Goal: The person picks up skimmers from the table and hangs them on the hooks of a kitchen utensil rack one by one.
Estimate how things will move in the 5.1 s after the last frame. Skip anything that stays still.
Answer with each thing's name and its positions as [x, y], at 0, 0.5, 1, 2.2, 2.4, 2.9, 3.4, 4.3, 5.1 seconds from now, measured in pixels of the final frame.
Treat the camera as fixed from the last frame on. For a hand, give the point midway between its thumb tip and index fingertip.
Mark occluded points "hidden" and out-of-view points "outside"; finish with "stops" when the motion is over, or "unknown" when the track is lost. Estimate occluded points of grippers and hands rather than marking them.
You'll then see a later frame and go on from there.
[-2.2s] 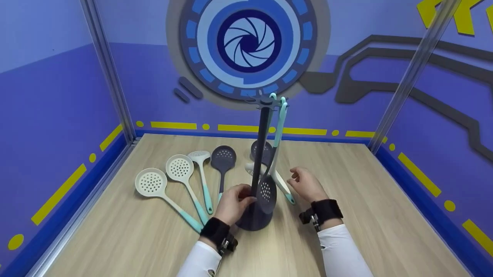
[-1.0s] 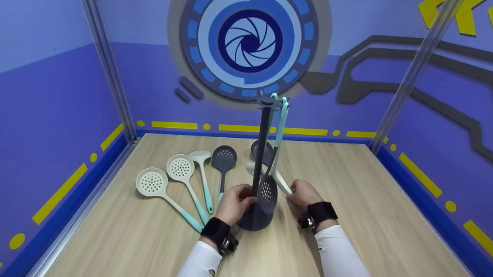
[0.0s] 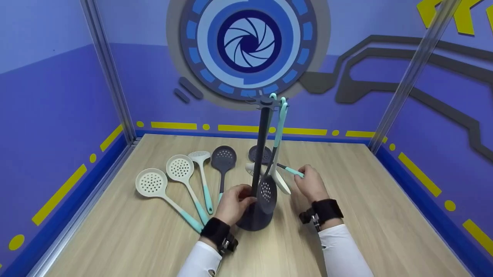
dark gray skimmer with teal handle: [278, 165] [283, 162] [291, 161] [306, 168] [305, 174] [312, 179] [307, 182] [295, 189] [287, 195]
right hand: [300, 176] [304, 166] [311, 157] [319, 151] [318, 151] [318, 151] [314, 150] [304, 153] [294, 160]

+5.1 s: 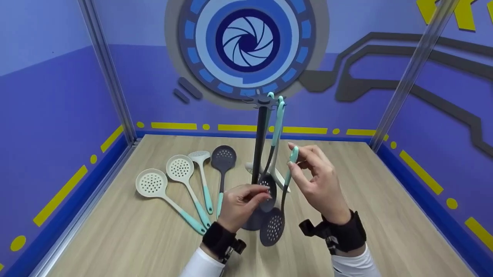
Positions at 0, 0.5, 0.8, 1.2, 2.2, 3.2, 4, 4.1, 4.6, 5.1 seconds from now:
dark gray skimmer with teal handle: [284, 195] [284, 198] [286, 198] [284, 198] [269, 180] [276, 175] [282, 169] stops
left hand: [271, 195] [287, 206] [290, 210] [288, 208] [273, 190] [265, 185] [256, 180] stops
right hand: [292, 159] [294, 160] [295, 159] [297, 157] [274, 173] [275, 175] [281, 163] stops

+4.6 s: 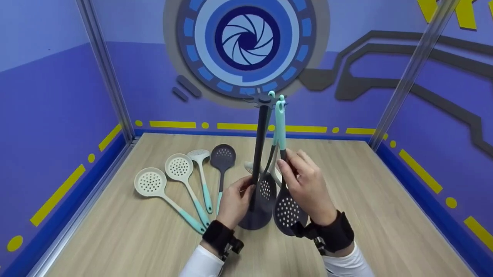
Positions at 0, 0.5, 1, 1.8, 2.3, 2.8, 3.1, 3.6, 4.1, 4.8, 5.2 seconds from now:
dark gray skimmer with teal handle: [283, 166] [282, 166] [279, 166] [271, 169] [269, 167] [267, 166] [265, 165] [264, 164] [270, 161] stops
right hand: [283, 162] [281, 160] [278, 162] [273, 165] [272, 161] [270, 162] [270, 162] [271, 161] [273, 159] stops

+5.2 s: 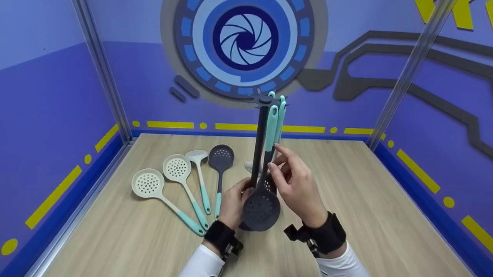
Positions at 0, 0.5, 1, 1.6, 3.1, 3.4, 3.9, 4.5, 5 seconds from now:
dark gray skimmer with teal handle: [220, 180] [220, 180] [220, 180] [220, 180] [220, 180] [220, 181] [223, 174] [218, 163] [219, 158]
left hand: [257, 184] [257, 184] [257, 184] [257, 184] [227, 194] [225, 197] [226, 182] [221, 161] [225, 148]
right hand: [275, 158] [277, 158] [283, 155] stops

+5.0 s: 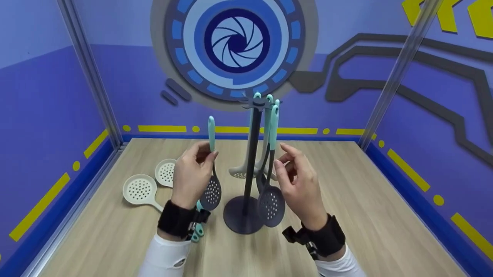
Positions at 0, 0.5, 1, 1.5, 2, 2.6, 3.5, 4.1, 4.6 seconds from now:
dark gray skimmer with teal handle: [213, 162] [228, 171] [241, 176] [243, 178] [246, 178] [251, 172] [263, 163] [257, 164] [254, 167]
left hand: [219, 152] [234, 157] [245, 163] [246, 164] [249, 164] [241, 159] [249, 169] [253, 179] [253, 182]
right hand: [281, 158] [272, 165] [258, 179] [249, 193] [250, 196] [253, 191] [263, 182] [259, 184] [255, 186]

